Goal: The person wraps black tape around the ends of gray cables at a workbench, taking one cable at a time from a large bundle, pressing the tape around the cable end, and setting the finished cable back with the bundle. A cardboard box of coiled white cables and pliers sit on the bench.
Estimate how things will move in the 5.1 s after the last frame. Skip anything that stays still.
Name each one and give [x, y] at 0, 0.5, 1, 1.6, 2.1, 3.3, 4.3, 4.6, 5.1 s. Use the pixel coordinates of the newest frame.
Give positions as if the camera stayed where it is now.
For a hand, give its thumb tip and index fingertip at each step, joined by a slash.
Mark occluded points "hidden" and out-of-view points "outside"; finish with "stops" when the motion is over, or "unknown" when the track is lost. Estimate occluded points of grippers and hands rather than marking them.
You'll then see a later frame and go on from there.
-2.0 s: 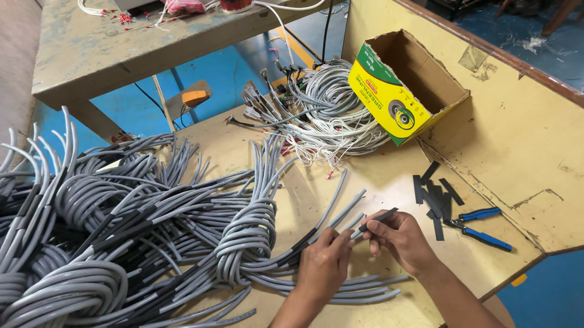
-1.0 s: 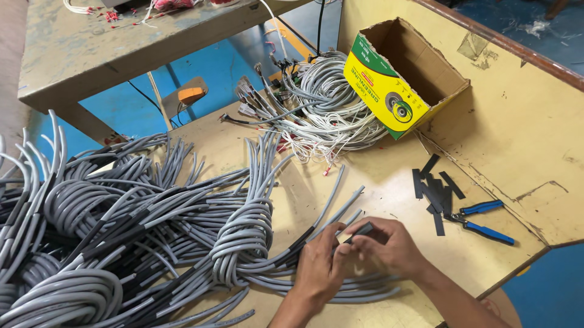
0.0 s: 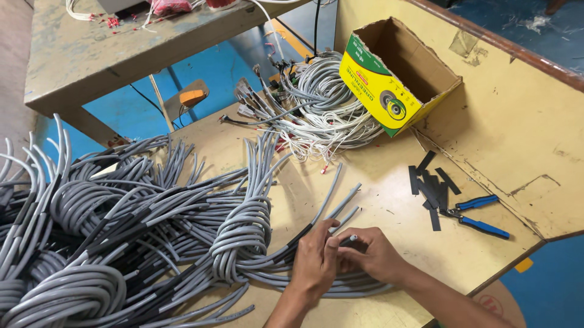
black sleeve strip: [345, 242] [337, 241] [304, 257] [266, 262] [266, 262] [266, 262] hidden hidden hidden
black sleeve strip: [435, 220] [435, 220] [435, 220] [435, 220] [426, 215] [366, 219] [352, 223] [355, 226] [347, 223]
gray cable: hidden hidden hidden [345, 279] [326, 252] [308, 243] [308, 232] [309, 233] [308, 238]
left hand: [336, 234]/[336, 224] [338, 243]/[331, 241] [294, 266]/[285, 262] [346, 280]/[342, 273] [331, 253]/[326, 249] [322, 240]/[322, 238] [318, 234]/[316, 232] [318, 234]/[316, 234] [316, 234]/[310, 238]
right hand: [338, 250]/[333, 247] [349, 231]/[343, 229] [361, 220]/[355, 221] [346, 218]/[349, 209] [422, 224]/[443, 223] [360, 238]/[360, 230] [334, 234]/[330, 226] [333, 234]/[329, 229] [350, 209]/[325, 229]

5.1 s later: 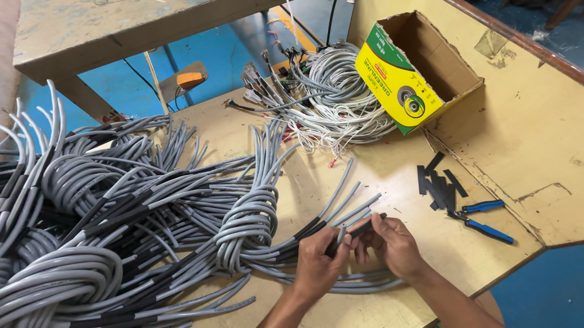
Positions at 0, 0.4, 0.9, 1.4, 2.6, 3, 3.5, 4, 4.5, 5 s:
black sleeve strip: [367, 226] [367, 225] [385, 215] [391, 214] [369, 232] [364, 239] [364, 229] [360, 231] stops
gray cable: [339, 240] [338, 237] [351, 233] [356, 233] [350, 244] [348, 244] [347, 241] [341, 240] stops
left hand: [348, 237]/[342, 240] [347, 237]/[343, 237] [352, 239]/[352, 235] [356, 240]/[356, 232] [350, 235]/[350, 223] [349, 236]/[348, 229] [342, 247]/[344, 241] [331, 252]/[337, 243] [337, 250]/[332, 246] [336, 250]/[330, 249]
right hand: [378, 215]/[354, 232] [356, 235]/[349, 233] [377, 221]/[372, 219] [378, 223]/[375, 220] [367, 235]/[363, 230] [355, 250]/[352, 245] [381, 219]/[374, 221] [365, 230]/[360, 228] [368, 220]/[364, 220] [357, 233]/[353, 231]

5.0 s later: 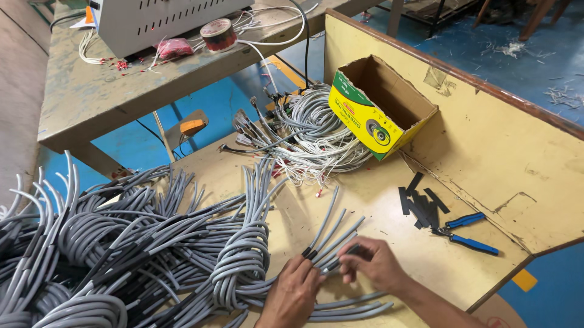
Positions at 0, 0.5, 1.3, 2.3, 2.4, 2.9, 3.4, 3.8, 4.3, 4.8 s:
black sleeve strip: [341, 259] [340, 261] [344, 265] [343, 270] [342, 269] [307, 285] [288, 294] hidden hidden hidden
gray cable: [324, 271] [322, 272] [333, 274] [349, 269] [348, 269] [345, 275] [347, 278] [347, 278] hidden hidden
gray cable: hidden hidden hidden hidden hidden hidden hidden [352, 299] [342, 263] [329, 260]
left hand: [322, 280]/[316, 279] [322, 281]/[318, 278] [340, 280]/[335, 262] [348, 278]/[345, 274] [349, 276]/[345, 273] [310, 291]/[307, 286] [332, 318]/[332, 302] [351, 297]/[347, 287] [344, 272]/[346, 266] [332, 267]/[338, 266]
right hand: [342, 261]/[339, 259] [338, 265]/[335, 264] [356, 250]/[356, 251] [357, 256]/[359, 263] [355, 255]/[363, 265] [368, 245]/[374, 260] [354, 238]/[363, 241] [376, 223]/[383, 219] [400, 216]/[415, 214] [393, 208]/[406, 207]

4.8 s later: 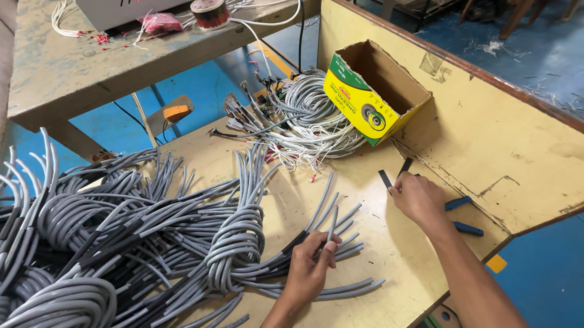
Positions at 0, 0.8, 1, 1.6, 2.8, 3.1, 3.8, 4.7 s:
black sleeve strip: [387, 181] [342, 211] [345, 216] [348, 227] [347, 230] [346, 230] [354, 232] [370, 204]
gray cable: [329, 237] [316, 228] [322, 230] [320, 228] [320, 229] [319, 229] [323, 238] [340, 234]
left hand: [333, 244]/[337, 243] [328, 232]/[329, 231] [334, 233]/[333, 234] [328, 233]/[330, 242] [330, 235]/[332, 239] [329, 236]/[332, 239] [337, 243]/[332, 246] [338, 241]/[341, 237]
right hand: [388, 190]/[400, 189] [345, 224]/[341, 222] [344, 227]/[346, 226] [343, 240]/[339, 231] [339, 242]/[336, 231] [340, 241]/[337, 232] [342, 241]/[341, 240] [367, 211]/[363, 211]

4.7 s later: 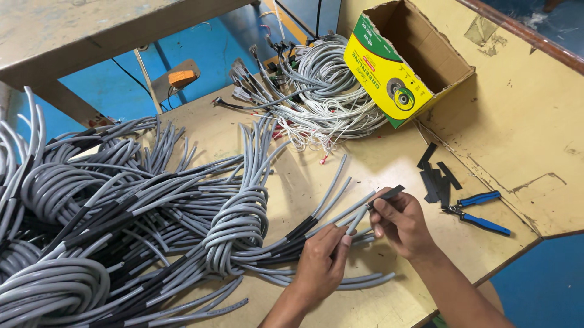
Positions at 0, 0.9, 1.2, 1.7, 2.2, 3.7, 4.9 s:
black sleeve strip: [386, 197] [394, 196] [391, 196] [390, 196] [375, 200] [371, 208] [355, 222]
gray cable: [350, 229] [354, 229] [353, 231] [355, 230] [351, 230] [342, 232] [336, 236]
left hand: [347, 236]/[351, 232] [352, 237]/[353, 230] [351, 238]/[351, 230] [352, 239]/[353, 232] [350, 236]/[351, 227] [338, 241]/[339, 237] [338, 241]/[339, 235]
right hand: [381, 203]/[377, 203] [383, 206]/[381, 206] [381, 206]/[378, 205] [382, 207]/[373, 207] [370, 213]/[360, 207] [366, 214]/[360, 213] [357, 219]/[352, 221]

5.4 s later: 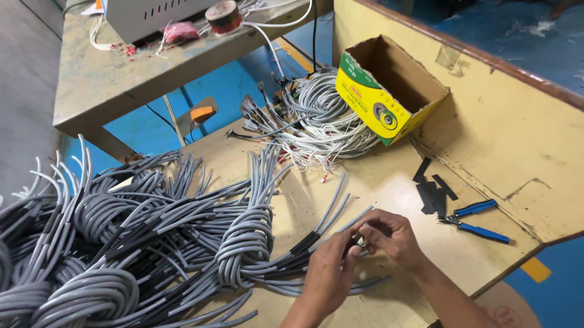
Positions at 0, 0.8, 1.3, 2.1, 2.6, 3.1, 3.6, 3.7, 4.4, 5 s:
black sleeve strip: [352, 241] [359, 249] [309, 267] hidden hidden hidden hidden hidden hidden hidden
black sleeve strip: hidden hidden hidden hidden [423, 208] [350, 223] [351, 232] [351, 231] [357, 237] [352, 233]
gray cable: [344, 250] [353, 255] [354, 239] [346, 241] hidden hidden hidden hidden hidden hidden
gray cable: hidden hidden hidden [354, 269] [333, 248] [323, 236] [324, 236] [325, 238] [329, 244] [328, 243]
left hand: [356, 249]/[353, 230] [361, 262]/[355, 252] [323, 268]/[317, 269] [358, 279]/[352, 271] [336, 253]/[340, 244] [331, 237]/[334, 241] [331, 240]/[333, 247] [334, 246]/[334, 241] stops
right hand: [365, 229]/[360, 228] [378, 225]/[372, 228] [395, 208]/[389, 212] [385, 201]/[392, 190] [424, 196]/[431, 197] [352, 227]/[352, 226] [347, 245]/[343, 235] [348, 244]/[344, 235] [350, 245]/[349, 241] [348, 243]/[341, 238]

